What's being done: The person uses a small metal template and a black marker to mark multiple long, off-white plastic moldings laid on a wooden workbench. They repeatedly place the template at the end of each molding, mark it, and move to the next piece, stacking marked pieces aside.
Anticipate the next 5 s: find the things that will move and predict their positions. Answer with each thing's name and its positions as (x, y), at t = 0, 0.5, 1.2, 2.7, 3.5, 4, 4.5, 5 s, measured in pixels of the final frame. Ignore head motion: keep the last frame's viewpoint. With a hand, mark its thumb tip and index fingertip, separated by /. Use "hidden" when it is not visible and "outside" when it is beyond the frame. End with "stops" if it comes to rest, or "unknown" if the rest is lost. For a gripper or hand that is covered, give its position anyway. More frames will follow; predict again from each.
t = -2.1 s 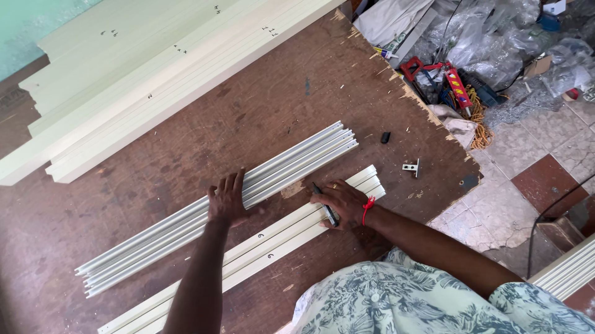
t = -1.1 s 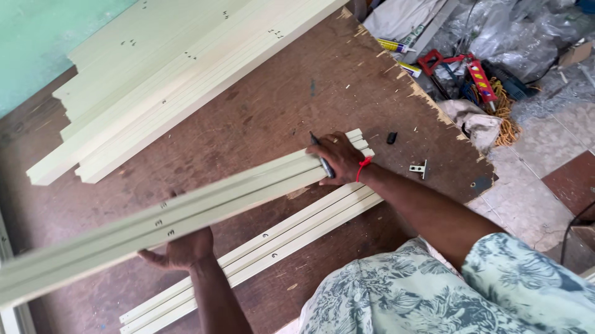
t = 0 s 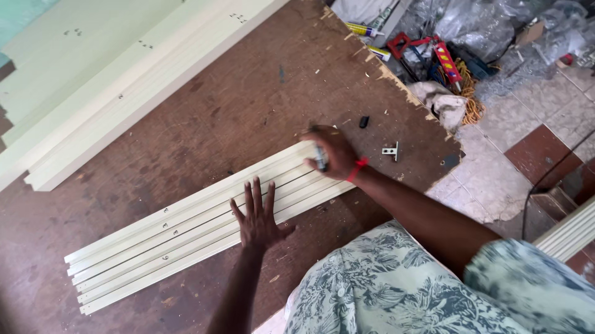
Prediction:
black marker: (319, 153) (398, 161) (390, 174) (379, 190) (366, 196) (376, 202) (382, 198) (383, 181)
small metal template: (391, 151) (388, 156) (384, 173) (355, 201) (351, 205) (356, 202) (365, 200) (364, 183)
off-white molding numbered 3: (195, 197) (211, 198) (198, 205) stops
off-white molding numbered 3: (198, 209) (214, 209) (201, 216) stops
off-white molding numbered 3: (202, 219) (217, 219) (205, 226) stops
off-white molding numbered 6: (205, 228) (221, 227) (210, 234) stops
off-white molding numbered 6: (209, 238) (225, 237) (213, 245) (213, 245) (213, 245) (213, 245) (213, 245) (232, 244)
off-white molding numbered 6: (214, 249) (231, 244) (231, 259) (217, 263) (210, 267) (216, 264) (236, 257) (226, 269)
left hand: (297, 226)/(270, 182) (292, 225)/(283, 165) (320, 214)/(314, 197) (358, 203)/(354, 196) (357, 207)/(353, 197) (359, 207)/(354, 195) (349, 198)/(344, 187) (358, 195)/(349, 180)
right hand: (308, 160)/(306, 138) (388, 164)/(389, 149) (389, 185)/(383, 167) (365, 196)/(367, 189) (358, 203)/(359, 194) (368, 202)/(364, 190) (374, 200)/(371, 186) (374, 183)/(372, 168)

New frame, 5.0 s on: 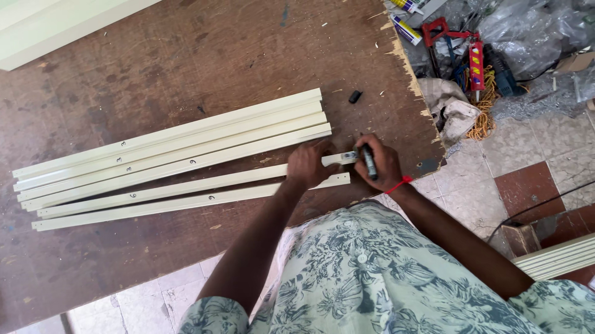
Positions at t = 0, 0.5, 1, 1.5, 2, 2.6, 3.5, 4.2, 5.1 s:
black marker: (368, 160) (380, 155) (361, 158) (356, 158) (364, 159) (366, 146) (365, 147) (354, 146) (378, 139)
small metal template: (350, 157) (347, 158) (340, 160) (339, 160) (350, 161) (350, 148) (342, 152) (337, 151) (361, 136)
off-white molding numbered 3: (171, 157) (171, 157) (171, 157) (171, 157) (171, 157) (171, 157) (171, 157) (171, 157) (191, 166)
off-white molding numbered 6: (175, 167) (175, 167) (175, 167) (175, 167) (175, 167) (192, 178) (183, 180) (183, 178) (193, 184)
left hand: (339, 167)/(334, 150) (344, 164)/(343, 154) (346, 164)/(343, 154) (345, 166)/(340, 154) (346, 168)/(341, 152) (330, 161)/(324, 143) (344, 158)/(342, 147) (342, 158)/(340, 146) (327, 147)/(325, 136)
right hand: (359, 160)/(361, 144) (361, 154)/(362, 150) (356, 163)/(352, 154) (345, 162)/(348, 155) (361, 163)/(361, 151) (357, 154)/(360, 139) (352, 152)/(354, 144) (346, 155)/(344, 145) (367, 143)/(370, 128)

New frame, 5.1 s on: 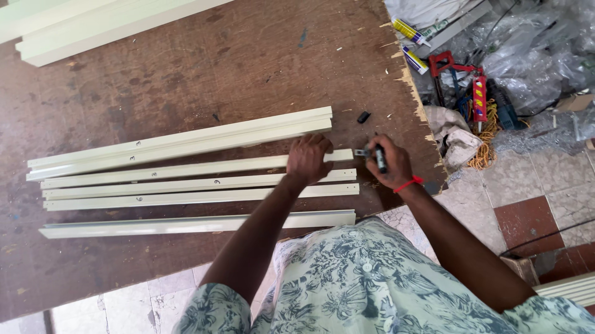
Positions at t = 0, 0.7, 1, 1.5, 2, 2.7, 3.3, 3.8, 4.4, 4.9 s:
black marker: (379, 156) (381, 151) (370, 155) (368, 145) (377, 155) (369, 149) (382, 142) (374, 146) (369, 142) (393, 153)
small metal template: (363, 152) (348, 157) (347, 159) (343, 157) (361, 156) (357, 148) (353, 151) (350, 152) (346, 152) (375, 147)
off-white molding numbered 3: (180, 148) (180, 148) (180, 148) (180, 148) (180, 148) (204, 163) (198, 163) (196, 164) (194, 166) (204, 176)
off-white molding numbered 3: (197, 170) (192, 171) (193, 171) (190, 171) (202, 183) stops
left hand: (329, 161)/(328, 150) (346, 162)/(347, 155) (347, 164)/(348, 155) (347, 164)/(346, 154) (336, 155)/(333, 144) (359, 152)/(357, 143) (352, 156)/(351, 147) (351, 159)/(349, 147) (354, 158)/(350, 147) (339, 141)/(338, 130)
right hand: (369, 159)/(372, 145) (362, 152)/(363, 152) (358, 158)/(360, 151) (353, 152)/(365, 154) (366, 159)/(372, 148) (363, 153)/(366, 138) (366, 143)/(369, 143) (363, 154)/(365, 145) (356, 148)/(359, 142) (381, 152)/(388, 140)

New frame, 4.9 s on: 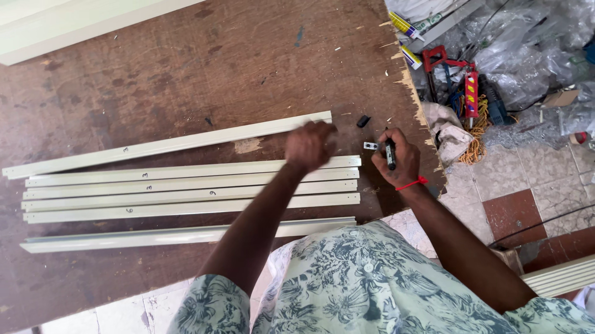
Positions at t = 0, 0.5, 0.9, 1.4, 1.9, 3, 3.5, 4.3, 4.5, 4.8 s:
black marker: (390, 152) (372, 145) (391, 141) (386, 139) (373, 139) (392, 144) (375, 145) (372, 143) (367, 146) (366, 144)
small metal template: (371, 146) (355, 141) (356, 143) (354, 145) (347, 145) (377, 144) (354, 143) (350, 146) stops
off-white molding numbered 3: (167, 144) (194, 149) (193, 151) (189, 152) (187, 154) (206, 151) (202, 151) (188, 146) stops
left hand: (335, 140)/(334, 129) (351, 149)/(351, 134) (352, 149)/(352, 140) (352, 150)/(350, 141) (350, 151)/(348, 142) (335, 155)/(338, 138) (347, 156)/(349, 131) (358, 157)/(356, 135) (358, 158)/(354, 135) (352, 156)/(353, 136)
right hand: (377, 151)/(384, 139) (362, 146)/(366, 132) (378, 134)/(376, 124) (368, 140)/(371, 137) (363, 146)/(361, 137) (383, 149)/(387, 137) (368, 153)/(369, 132) (359, 146)/(364, 138) (362, 150)/(359, 142) (357, 150)/(357, 140)

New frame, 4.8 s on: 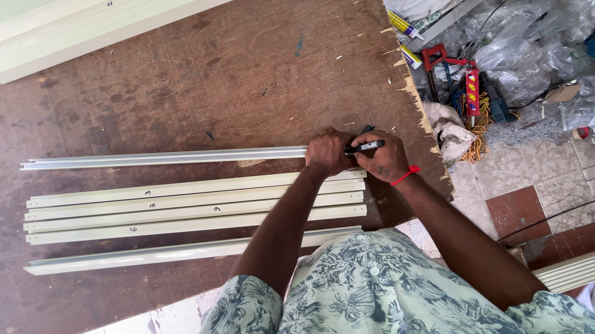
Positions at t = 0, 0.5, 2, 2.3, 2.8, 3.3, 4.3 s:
black marker: (365, 147) (376, 144) (379, 160) (371, 164) (378, 155) (360, 161) (356, 164)
small metal template: (349, 150) (351, 148) (362, 151) (356, 155) (345, 156) (344, 159) (341, 160)
off-white molding numbered 3: (188, 158) (191, 158) (184, 145) stops
off-white molding numbered 3: (196, 188) (196, 188) (187, 162) (193, 166) (186, 168) stops
left hand: (352, 159)/(352, 139) (358, 162)/(356, 136) (327, 168)/(325, 149) (336, 167)/(333, 150) (353, 171)/(348, 145) (352, 171)/(348, 148) (346, 168)/(349, 143)
right hand: (357, 154)/(357, 143) (362, 140)/(366, 134) (372, 160)/(377, 147) (363, 162)/(367, 148) (362, 154)/(363, 148) (353, 163)/(352, 154) (355, 166)/(354, 153)

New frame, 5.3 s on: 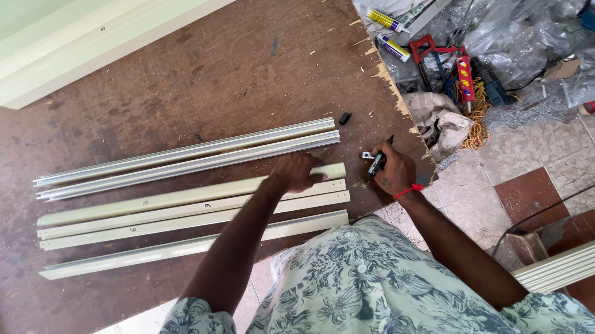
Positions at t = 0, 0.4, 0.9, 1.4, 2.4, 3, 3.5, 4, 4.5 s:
black marker: (379, 159) (372, 159) (353, 166) (371, 160) (356, 158) (356, 162) (394, 162) (378, 162) (370, 165)
small metal template: (367, 155) (360, 156) (336, 164) (338, 167) (337, 170) (341, 162) (377, 161) (364, 161) (355, 162)
off-white molding numbered 3: (192, 196) (192, 188) (189, 184) (184, 188) (180, 189) (187, 183) (187, 180) stops
off-white molding numbered 6: (192, 210) (192, 210) (192, 210) (192, 210) (192, 210) (192, 210) (192, 210) (190, 202) (191, 193)
left hand: (329, 176)/(325, 166) (326, 180)/(327, 158) (338, 178)/(335, 153) (345, 179)/(341, 154) (345, 180)/(339, 156) (329, 176)/(333, 141) (307, 163)/(302, 122) (314, 179)/(313, 173) (314, 182)/(315, 164)
right hand: (375, 163)/(378, 151) (368, 164)/(369, 151) (349, 173)/(348, 156) (354, 162)/(355, 157) (344, 162)/(357, 163) (348, 170)/(353, 158) (384, 167)/(389, 158) (376, 168)/(373, 159) (362, 168)/(363, 159)

